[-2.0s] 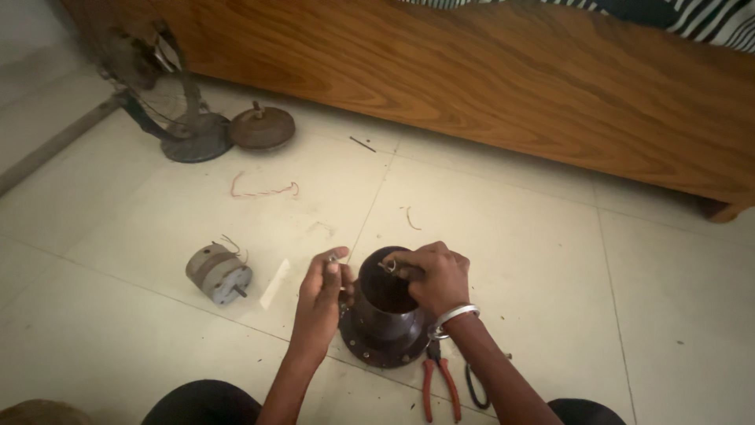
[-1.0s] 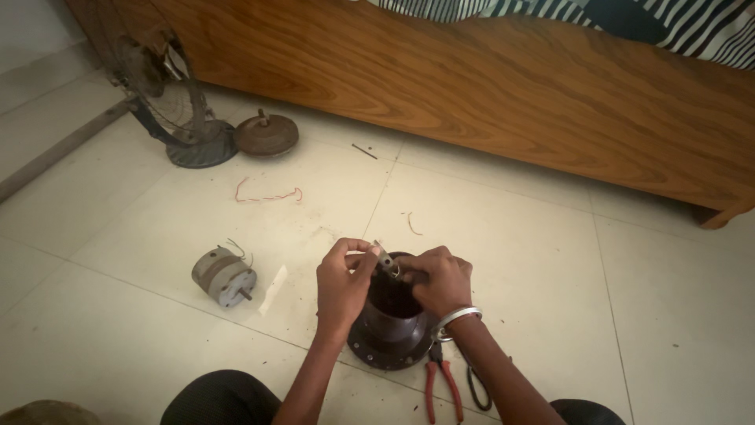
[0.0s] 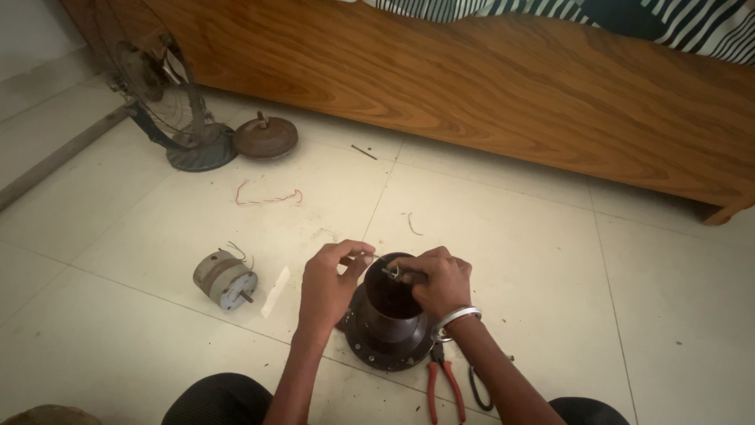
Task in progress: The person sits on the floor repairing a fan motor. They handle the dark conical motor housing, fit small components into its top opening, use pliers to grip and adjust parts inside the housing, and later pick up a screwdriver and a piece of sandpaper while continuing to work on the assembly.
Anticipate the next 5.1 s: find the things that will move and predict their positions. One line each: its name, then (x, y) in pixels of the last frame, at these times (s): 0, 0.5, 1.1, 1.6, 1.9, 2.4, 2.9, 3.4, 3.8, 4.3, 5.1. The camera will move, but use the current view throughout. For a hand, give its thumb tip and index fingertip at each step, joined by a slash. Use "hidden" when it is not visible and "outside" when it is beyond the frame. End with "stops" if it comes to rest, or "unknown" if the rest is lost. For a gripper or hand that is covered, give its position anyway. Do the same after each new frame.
small metal clamp with bolt: (366, 257) (371, 247) (374, 257) (374, 264) (376, 267) (383, 270) (375, 266) (386, 275) (380, 279) (376, 285) (373, 289)
small metal nut: hidden hidden hidden hidden hidden (480, 335) (480, 335) (480, 335) (480, 335) (480, 335) (466, 329)
left hand: (370, 257)/(370, 248) (371, 257)/(369, 251) (373, 267)/(370, 262) (377, 273)/(373, 266) (381, 272)/(379, 265) (388, 284)/(379, 262) (374, 277)/(380, 256) (365, 280)/(393, 268) (366, 293)/(389, 276) (375, 288)/(386, 277) (358, 293)/(381, 286)
right hand: (407, 274)/(394, 266) (414, 277)/(394, 264) (417, 278)/(396, 267) (410, 277)/(394, 266) (412, 276)/(397, 266) (406, 283)/(402, 279) (378, 296)/(384, 301) (402, 291)/(405, 267) (395, 295)/(404, 282) (391, 296)/(391, 294) (464, 343)/(463, 332)

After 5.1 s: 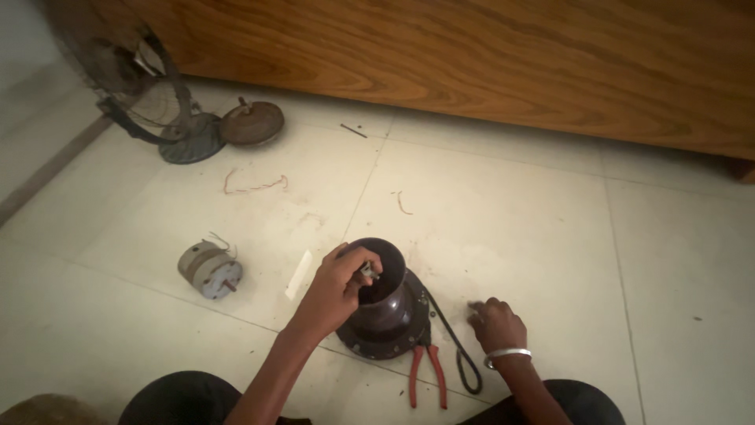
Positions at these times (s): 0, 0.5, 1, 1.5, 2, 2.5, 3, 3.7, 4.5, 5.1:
small metal clamp with bolt: (368, 272) (378, 272) (379, 270) (382, 271) (382, 268) (388, 270) (382, 270) stops
small metal nut: (473, 307) (442, 295) (388, 274) (392, 275) hidden hidden hidden hidden hidden hidden
left hand: (353, 276)/(375, 268) (365, 283)/(384, 271) (368, 285)/(385, 267) (371, 289)/(390, 269) (376, 281)/(387, 264) (381, 281)/(391, 267) (372, 282)/(388, 267) stops
right hand: (473, 321)/(472, 310) (452, 303)/(459, 292) (394, 283)/(397, 271) (399, 279)/(400, 273) (397, 271)/(399, 284) (404, 282)/(405, 286) (397, 276)/(399, 279) (396, 281)/(399, 274) (401, 281)/(400, 277) (402, 295)/(398, 274)

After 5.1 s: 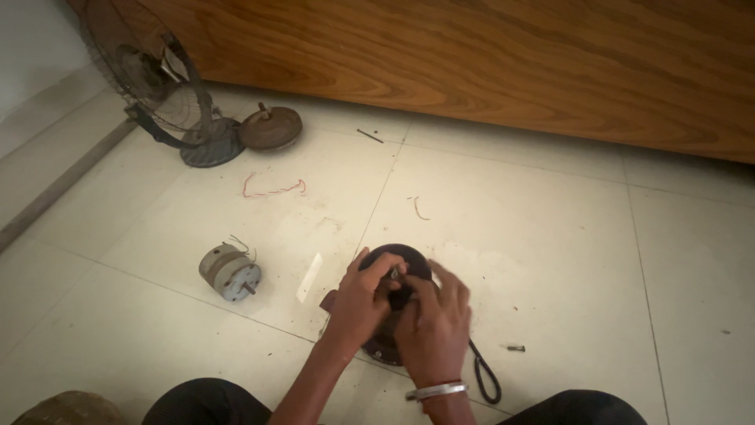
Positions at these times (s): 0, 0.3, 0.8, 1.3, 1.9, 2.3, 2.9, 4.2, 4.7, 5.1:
left hand: (384, 288)/(401, 269) (383, 291)/(403, 272) (387, 286)/(403, 266) (389, 294)/(401, 244) (374, 286)/(380, 268) (369, 280)/(373, 271) (373, 282)/(377, 276) (374, 273)/(373, 283) (377, 275)/(381, 266) (383, 269)/(384, 269)
right hand: (417, 301)/(413, 280) (414, 302)/(412, 287) (417, 298)/(415, 279) (406, 290)/(406, 275) (395, 280)/(395, 274) (402, 286)/(405, 279) (399, 288)/(401, 282) (399, 286)/(402, 281) (400, 274)/(404, 268) (404, 278)/(407, 275)

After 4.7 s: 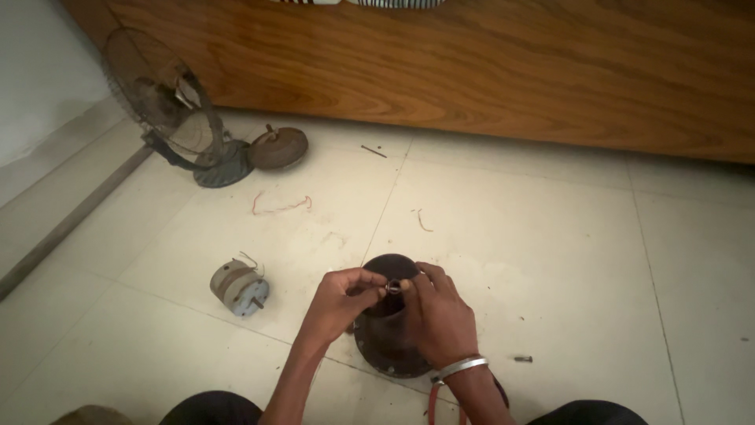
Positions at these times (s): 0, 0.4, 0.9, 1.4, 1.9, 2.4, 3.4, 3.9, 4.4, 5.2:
small metal clamp with bolt: (392, 288) (397, 288) (401, 284) (404, 279) (408, 273) (414, 269) (419, 266) (419, 265) (421, 266) (427, 265)
left hand: (383, 287)/(388, 279) (390, 281)/(391, 281) (392, 284)/(393, 278) (396, 280)/(397, 272) (397, 275)/(399, 269) (404, 272)/(408, 265) (406, 266)/(410, 263) (404, 264)/(409, 259) (409, 263)/(412, 262) (413, 263)/(414, 261)
right hand: (407, 285)/(411, 280) (410, 290)/(414, 287) (410, 279)/(418, 274) (419, 281)/(419, 276) (423, 280)/(425, 274) (428, 268)/(430, 267) (433, 269)/(434, 266) (432, 265)/(437, 264) (433, 272)/(435, 258) (440, 267)/(442, 265)

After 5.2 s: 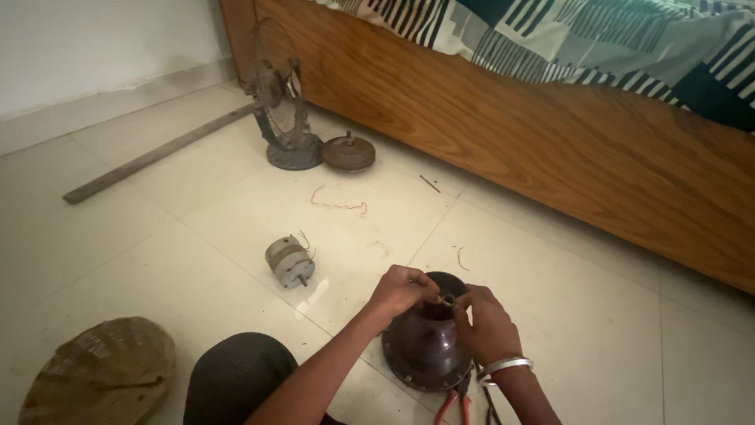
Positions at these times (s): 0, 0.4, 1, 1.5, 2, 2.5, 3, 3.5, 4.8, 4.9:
red-handled pliers: (455, 401) (455, 401) (455, 401) (455, 401) (455, 401) (455, 401) (455, 401) (455, 401) (476, 398) (489, 382)
left hand: (433, 295)/(434, 293) (423, 295)/(426, 293) (425, 298)/(425, 297) (426, 305)/(431, 296) (424, 302)/(433, 293) (429, 305)/(428, 296) (434, 307)/(429, 301) (435, 301)/(422, 299) (449, 321)/(425, 315) (451, 322)/(427, 317)
right hand: (458, 307)/(459, 306) (448, 307)/(451, 303) (442, 311)/(449, 303) (452, 322)/(448, 315) (447, 304)/(443, 314) (443, 310)/(446, 302) (448, 311)/(448, 304) (454, 314)/(454, 303) (475, 376)/(492, 392) (488, 365)/(502, 386)

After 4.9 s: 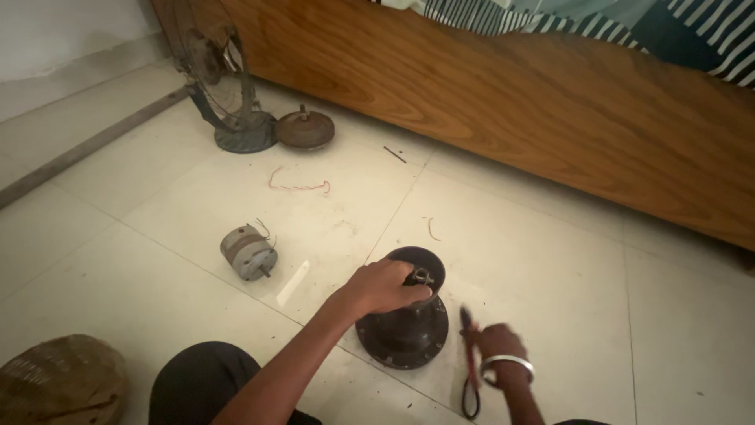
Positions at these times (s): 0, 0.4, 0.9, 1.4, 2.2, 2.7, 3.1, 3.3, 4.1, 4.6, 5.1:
red-handled pliers: (470, 346) (485, 277) (478, 287) (437, 274) (436, 259) (438, 264) (438, 266) (439, 267) (473, 285) (450, 300) (448, 296)
small metal clamp with bolt: (421, 277) (413, 273) (412, 281) (405, 277) (413, 268) (408, 271) (410, 262) (412, 265) (403, 252) (405, 253) (410, 256)
left hand: (428, 294)/(404, 291) (417, 299)/(404, 283) (403, 305)/(416, 279) (387, 287)/(389, 278) (407, 283)/(396, 270) (411, 286)/(404, 275) (413, 280)/(420, 256) (416, 282)/(426, 261) (402, 263)/(413, 256) (403, 264)/(417, 254) (412, 263)/(421, 253)
right hand: (468, 329)/(483, 346) (485, 303)/(469, 285) (449, 302)/(449, 296) (404, 300)/(426, 287) (424, 264)/(429, 279) (423, 264)/(429, 294) (423, 263)/(429, 294) (425, 263)/(429, 297) (470, 313)/(457, 294) (454, 313)/(462, 293) (462, 323)/(469, 300)

